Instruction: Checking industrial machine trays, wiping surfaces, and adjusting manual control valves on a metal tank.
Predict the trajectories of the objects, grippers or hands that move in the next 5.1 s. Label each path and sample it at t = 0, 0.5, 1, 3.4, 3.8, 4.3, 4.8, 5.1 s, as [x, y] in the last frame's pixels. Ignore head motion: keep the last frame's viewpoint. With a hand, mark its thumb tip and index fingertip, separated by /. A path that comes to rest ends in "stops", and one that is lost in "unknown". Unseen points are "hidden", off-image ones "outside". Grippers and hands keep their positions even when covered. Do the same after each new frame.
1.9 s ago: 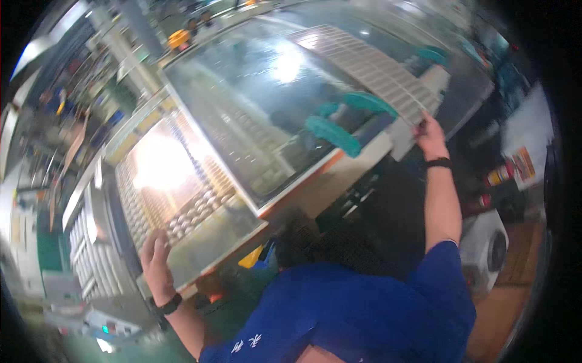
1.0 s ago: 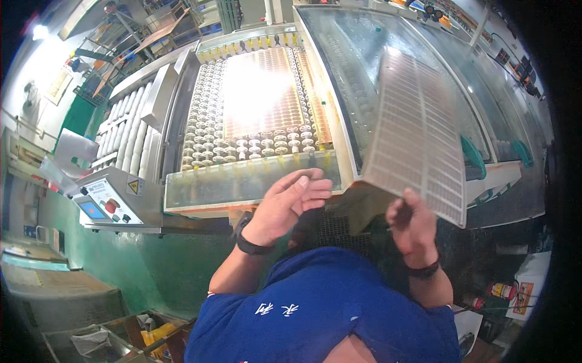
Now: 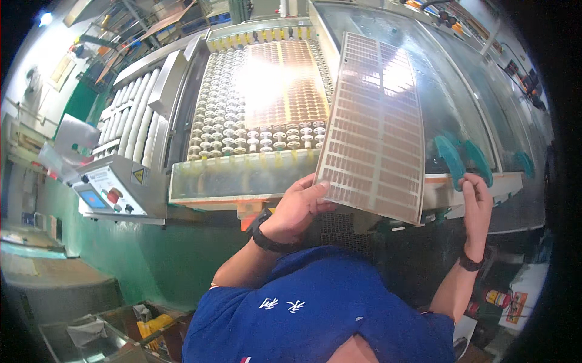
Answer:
left hand: [326, 181]/[336, 174] [300, 199]/[305, 192] [264, 235]/[271, 229] [230, 268]/[234, 262] [265, 221]/[271, 214] [289, 154]/[296, 151] [305, 136]/[310, 137] [319, 155]/[329, 151]
right hand: [467, 187]/[463, 182] [460, 145]/[461, 136] [447, 137]/[450, 127] [468, 138]/[468, 135] [467, 145]/[468, 147] [467, 148]/[467, 154] stops

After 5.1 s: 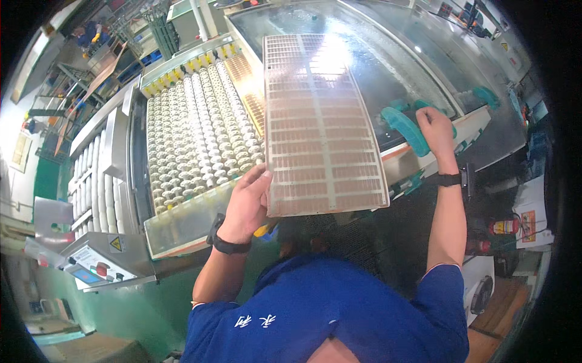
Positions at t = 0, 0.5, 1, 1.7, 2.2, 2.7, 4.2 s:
copper circuit panel with pale grid pattern: [318, 118] [290, 120] [199, 118] [214, 121] [216, 120] [221, 117] [244, 111]
left hand: [268, 173]/[277, 165] [234, 173]/[239, 166] [171, 163]/[176, 157] [190, 171]/[191, 171] [215, 183]/[203, 161] [222, 177]/[210, 160] [192, 214]/[177, 206]

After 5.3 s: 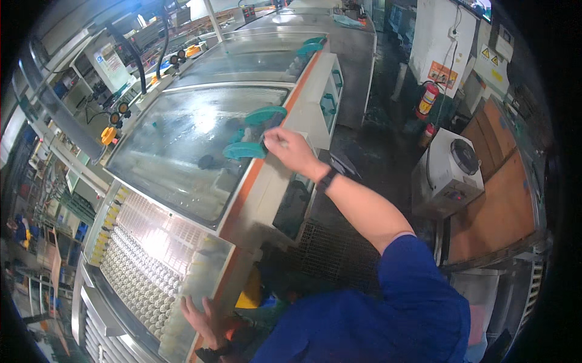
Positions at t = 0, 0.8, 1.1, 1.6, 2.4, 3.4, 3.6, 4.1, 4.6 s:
left hand: [203, 300]/[188, 296] [201, 273]/[187, 277] [199, 270]/[186, 273] [198, 276]/[186, 268] [184, 273]/[176, 272] [202, 280]/[189, 280] stops
right hand: [270, 143]/[269, 138] [420, 195]/[414, 195] unknown

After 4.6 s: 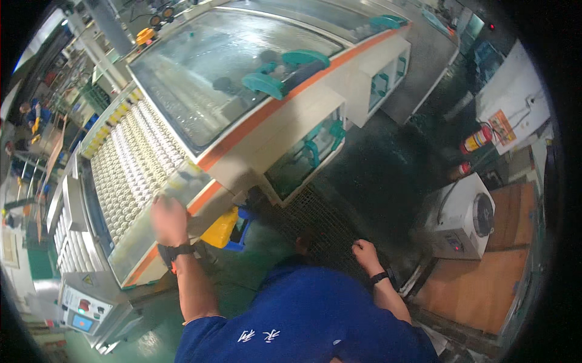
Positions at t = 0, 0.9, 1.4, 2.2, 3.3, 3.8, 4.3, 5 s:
left hand: [172, 200]/[161, 196] [169, 199]/[159, 195] [169, 198]/[160, 193] [172, 201]/[160, 197] [172, 201]/[163, 196] [172, 203]/[162, 198] [172, 207]/[162, 200] [161, 213]/[150, 211]
right hand: [355, 246]/[356, 244] [354, 260]/[353, 259] [353, 263]/[352, 261] [354, 260]/[353, 261] [357, 249]/[356, 247] [368, 223]/[368, 221] [373, 202]/[371, 203] [392, 168]/[390, 168]

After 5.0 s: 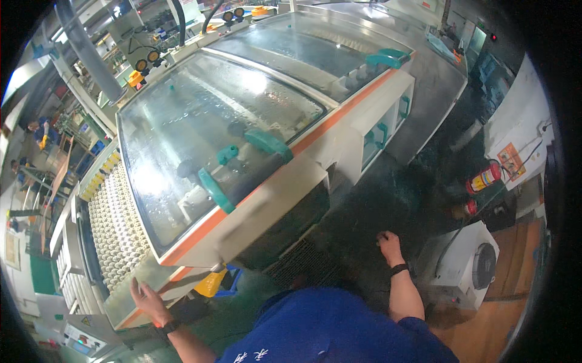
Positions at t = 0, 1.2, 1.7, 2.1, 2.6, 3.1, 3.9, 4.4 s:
left hand: [142, 283]/[134, 279] [365, 150]/[364, 145] [371, 110]/[371, 107] [385, 110]/[383, 107] [398, 129]/[393, 126] [366, 174]/[357, 172] [432, 185]/[413, 114] [452, 221]/[479, 163]
right hand: [381, 236]/[380, 235] [464, 151]/[460, 149] [459, 123]/[456, 121] [444, 99]/[441, 97] [431, 83]/[427, 83] [407, 55]/[403, 53] [382, 49]/[379, 48] [384, 44]/[381, 43]

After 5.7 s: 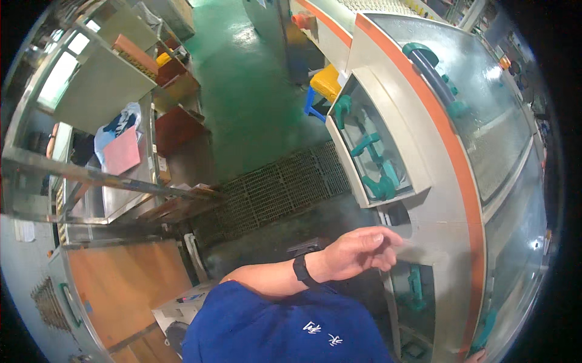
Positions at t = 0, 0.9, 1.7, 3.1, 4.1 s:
left hand: [378, 236]/[400, 243] [339, 294]/[346, 294] [332, 295]/[338, 297] [348, 285]/[352, 288] [344, 230]/[348, 233]

